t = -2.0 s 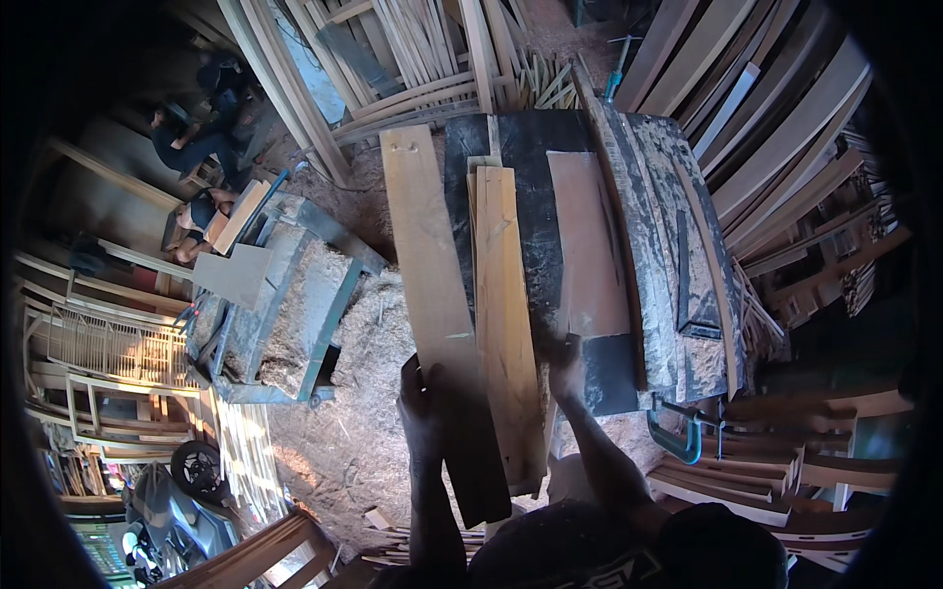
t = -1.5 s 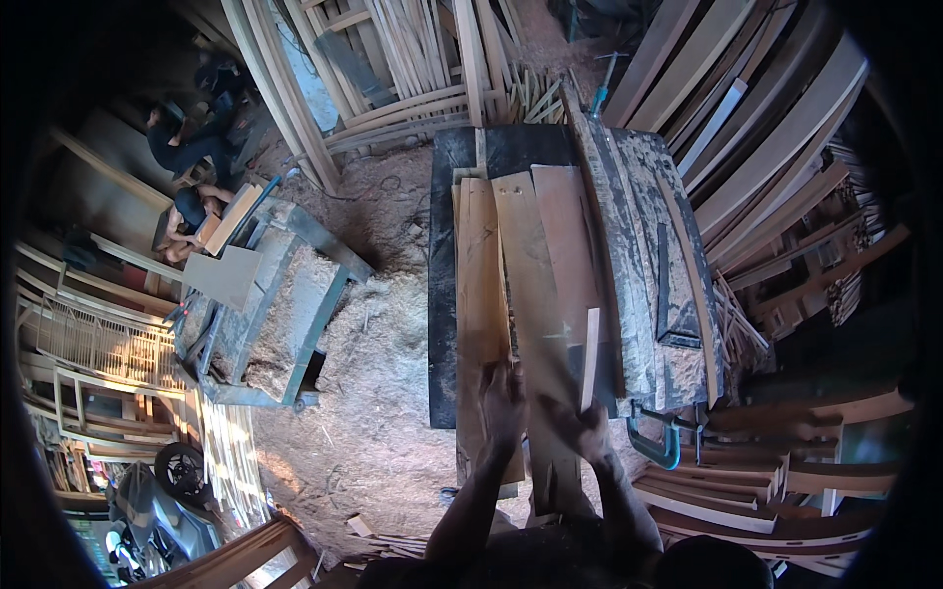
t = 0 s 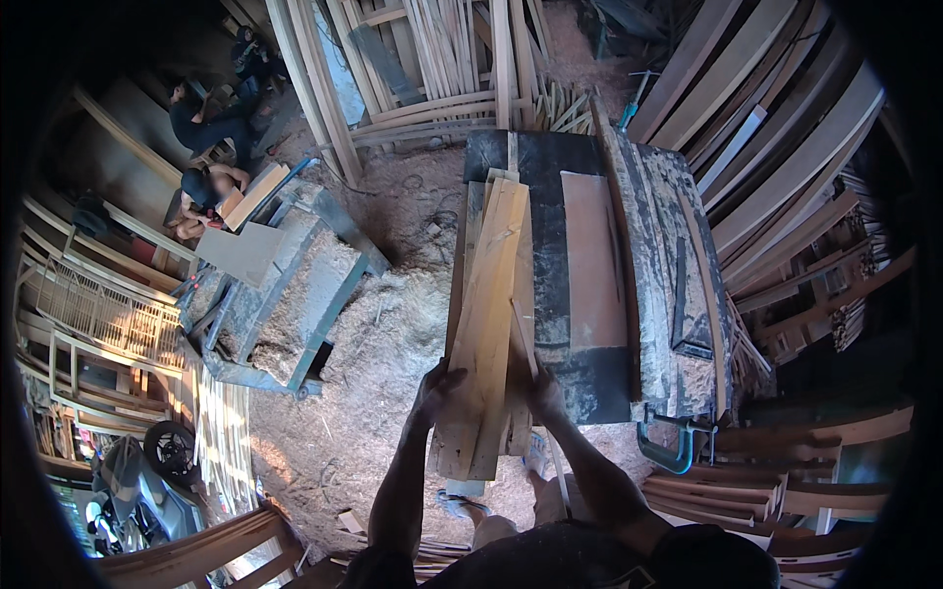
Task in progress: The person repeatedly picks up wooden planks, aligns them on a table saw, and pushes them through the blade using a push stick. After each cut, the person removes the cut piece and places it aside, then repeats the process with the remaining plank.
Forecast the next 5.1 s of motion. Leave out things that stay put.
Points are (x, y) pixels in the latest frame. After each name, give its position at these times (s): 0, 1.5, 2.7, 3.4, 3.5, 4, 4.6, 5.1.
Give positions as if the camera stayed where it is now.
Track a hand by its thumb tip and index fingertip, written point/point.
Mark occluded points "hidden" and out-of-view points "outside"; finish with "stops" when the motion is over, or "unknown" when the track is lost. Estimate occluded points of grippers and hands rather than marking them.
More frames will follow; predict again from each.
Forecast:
wide knotty wooden plank: (488, 324) (514, 317) (435, 304) (447, 261) (450, 265) (388, 525) outside outside
thin pale wood offcut strip: (536, 375) (538, 304) (472, 329) (517, 294) (517, 302) (417, 491) outside hidden
pale whitish wooden plank: hidden (528, 209) (515, 295) stops
left hand: (462, 373)/(462, 361) (505, 363)/(495, 351) (428, 319)/(427, 316) (443, 281)/(439, 276) (443, 289)/(441, 282) outside outside outside
right hand: (529, 380)/(536, 357) (529, 338)/(530, 330) (486, 357)/(499, 334) (511, 332)/(530, 299) (520, 335)/(535, 303) (473, 523)/(474, 517) outside (465, 450)/(474, 424)

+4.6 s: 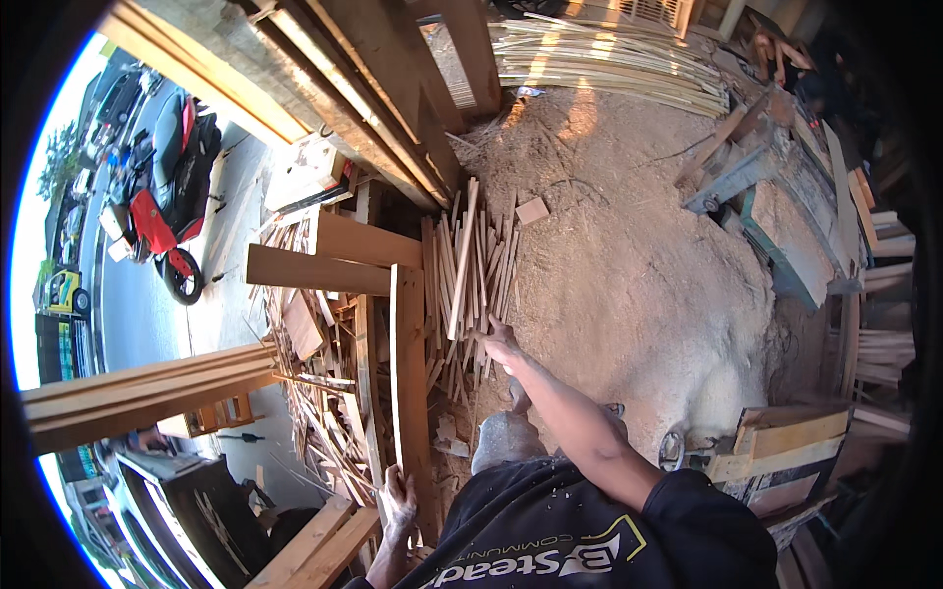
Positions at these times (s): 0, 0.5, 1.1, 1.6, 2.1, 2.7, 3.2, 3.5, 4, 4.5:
wide knotty wooden plank: (408, 398) (590, 303) (708, 359) (809, 367) (845, 463) (847, 466) (890, 406) (902, 401) (885, 414) (857, 445)
yellowish wooden plank: (796, 434) (796, 434) (798, 415) (803, 426) stops
left hand: (409, 476)/(401, 469) (524, 412)/(513, 367) (632, 443)/(622, 395) (755, 396)/(760, 380) (841, 451)/(851, 435) (857, 447)/(855, 425) (846, 465)/(878, 420) (855, 468)/(888, 426) (874, 435)/(896, 416) (850, 452)/(871, 445)
right hand: (475, 333)/(498, 315) (742, 436)/(756, 443) (753, 417)/(774, 409) (757, 437)/(762, 428) (800, 479)/(810, 468) (783, 503)/(806, 487) (775, 464)/(804, 466) (782, 475)/(805, 469) (783, 515)/(784, 483) (745, 555)/(755, 538)

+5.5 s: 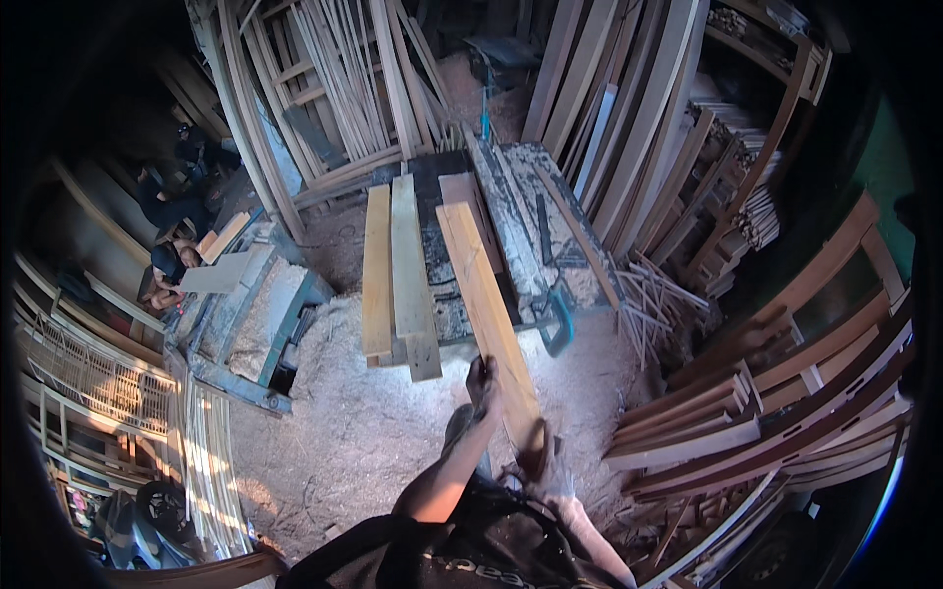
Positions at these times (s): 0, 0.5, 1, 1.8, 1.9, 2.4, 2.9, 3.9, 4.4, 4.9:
wide knotty wooden plank: (489, 317) (508, 341) (503, 310) (495, 283) (495, 282) (491, 268) (487, 254) (491, 266) (487, 250) (486, 243)
long wooden push stick: (581, 239) (581, 239) (581, 239) (581, 239) (581, 239) (581, 239) (581, 239) (581, 239) (573, 223) (619, 246)
left hand: (490, 355)/(492, 359) (509, 378)/(492, 360) (501, 326)/(493, 312) (493, 294)/(483, 280) (493, 303)/(482, 287) (499, 312)/(491, 296) (492, 303)/(485, 284) (512, 362)/(494, 318) (509, 346)/(490, 301) (503, 328)/(486, 285)
right hand: (511, 466)/(548, 423) (521, 465)/(541, 433) (515, 438)/(537, 401) (510, 394)/(526, 355) (509, 393)/(525, 353) (503, 373)/(519, 334) (496, 348)/(514, 311) (627, 374)/(633, 363) (597, 288)/(605, 263) (628, 342)/(634, 319)

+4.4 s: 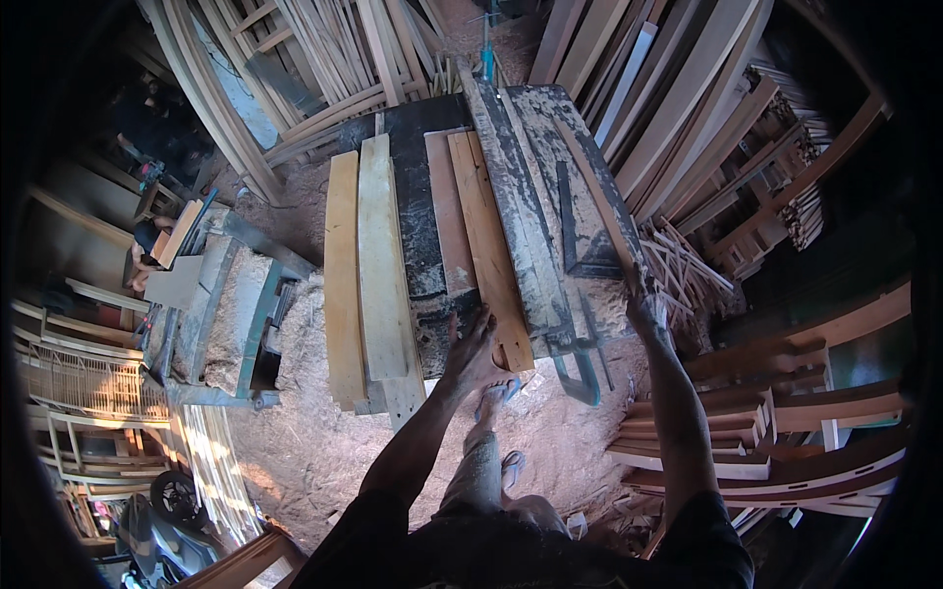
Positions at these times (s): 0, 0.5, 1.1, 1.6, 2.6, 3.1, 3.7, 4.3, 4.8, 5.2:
wide knotty wooden plank: (489, 247) (488, 234) (488, 240) (487, 240) (483, 218) (479, 205) (479, 205) (474, 185) (467, 162) (464, 153)
long wooden push stick: (604, 206) (680, 290) (561, 492) (560, 482) (555, 449) (548, 424) (546, 424) (537, 399) (537, 377) (536, 364)
left hand: (514, 378)/(491, 318) (507, 354)/(486, 295) (502, 342)/(487, 304) (490, 314)/(484, 301) (473, 296)/(480, 279) (475, 284)/(477, 265) (562, 414)/(528, 390) (545, 381)/(522, 344) (538, 335)/(518, 305) (532, 317)/(513, 292)
right hand: (627, 296)/(641, 265) (665, 420)/(677, 385) outside/(596, 572) outside/(599, 571) (590, 574)/(595, 553) (589, 560)/(591, 540) (574, 564)/(575, 544) (558, 536)/(561, 505) (557, 485)/(557, 454) (552, 458)/(555, 428)

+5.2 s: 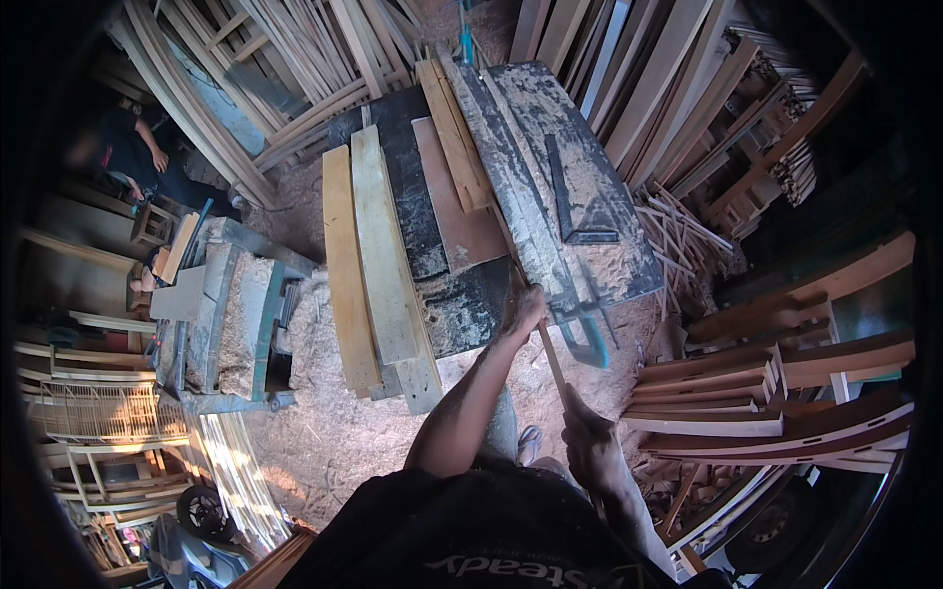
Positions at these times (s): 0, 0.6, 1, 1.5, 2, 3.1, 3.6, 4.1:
wide knotty wooden plank: (452, 135) (447, 122) (442, 121) (423, 105) (423, 105) (397, 158) (414, 288) (451, 377)
long wooden push stick: (542, 331) (538, 318) (525, 286) (463, 74) (487, 137) (592, 177) (605, 216) (605, 216)
left hand: (535, 288)/(514, 266) (527, 262)/(514, 246) (516, 234)/(494, 223) (331, 297)/(352, 295) (322, 265)/(340, 264) (418, 227)/(422, 230) (422, 356)/(448, 330) (471, 437)/(478, 408)
right hand: (566, 421)/(567, 393) (565, 407)/(558, 358) (543, 341)/(540, 320) (472, 73)/(470, 78) (503, 156)/(509, 155) (630, 277)/(635, 258) (676, 322)/(677, 308) (525, 424)/(508, 406)

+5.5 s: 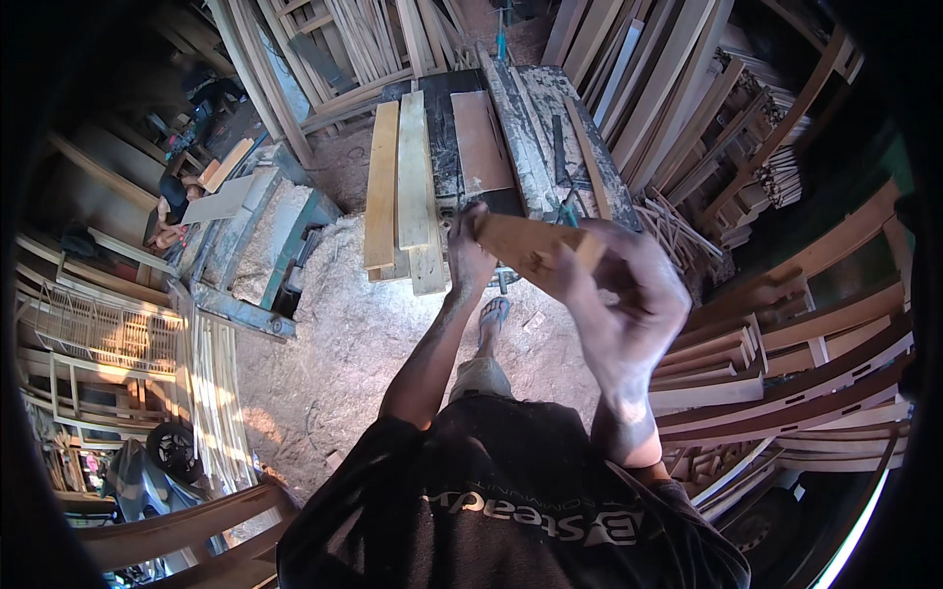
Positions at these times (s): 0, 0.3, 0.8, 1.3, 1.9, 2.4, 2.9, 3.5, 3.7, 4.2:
wide knotty wooden plank: (528, 247) (474, 194) (521, 248) (518, 232) (513, 204) (510, 190) (506, 172) (504, 164) (504, 164) (500, 150)
left hand: (495, 233)/(481, 207) (524, 243)/(509, 231) (539, 275)/(522, 271) (525, 263)/(509, 245) (521, 231)/(506, 214) (515, 215)/(499, 197) (518, 239)/(503, 219) (513, 218)/(502, 201) (515, 240)/(507, 221) (505, 224)/(503, 204)
right hand: (560, 255)/(584, 222) (571, 322)/(611, 257) (524, 407)/(553, 368) (529, 378)/(541, 346) (523, 335)/(536, 309) (519, 307)/(532, 283) (516, 280)/(527, 258) (520, 277)/(518, 251) (520, 271)/(519, 248) (512, 244)/(509, 223)

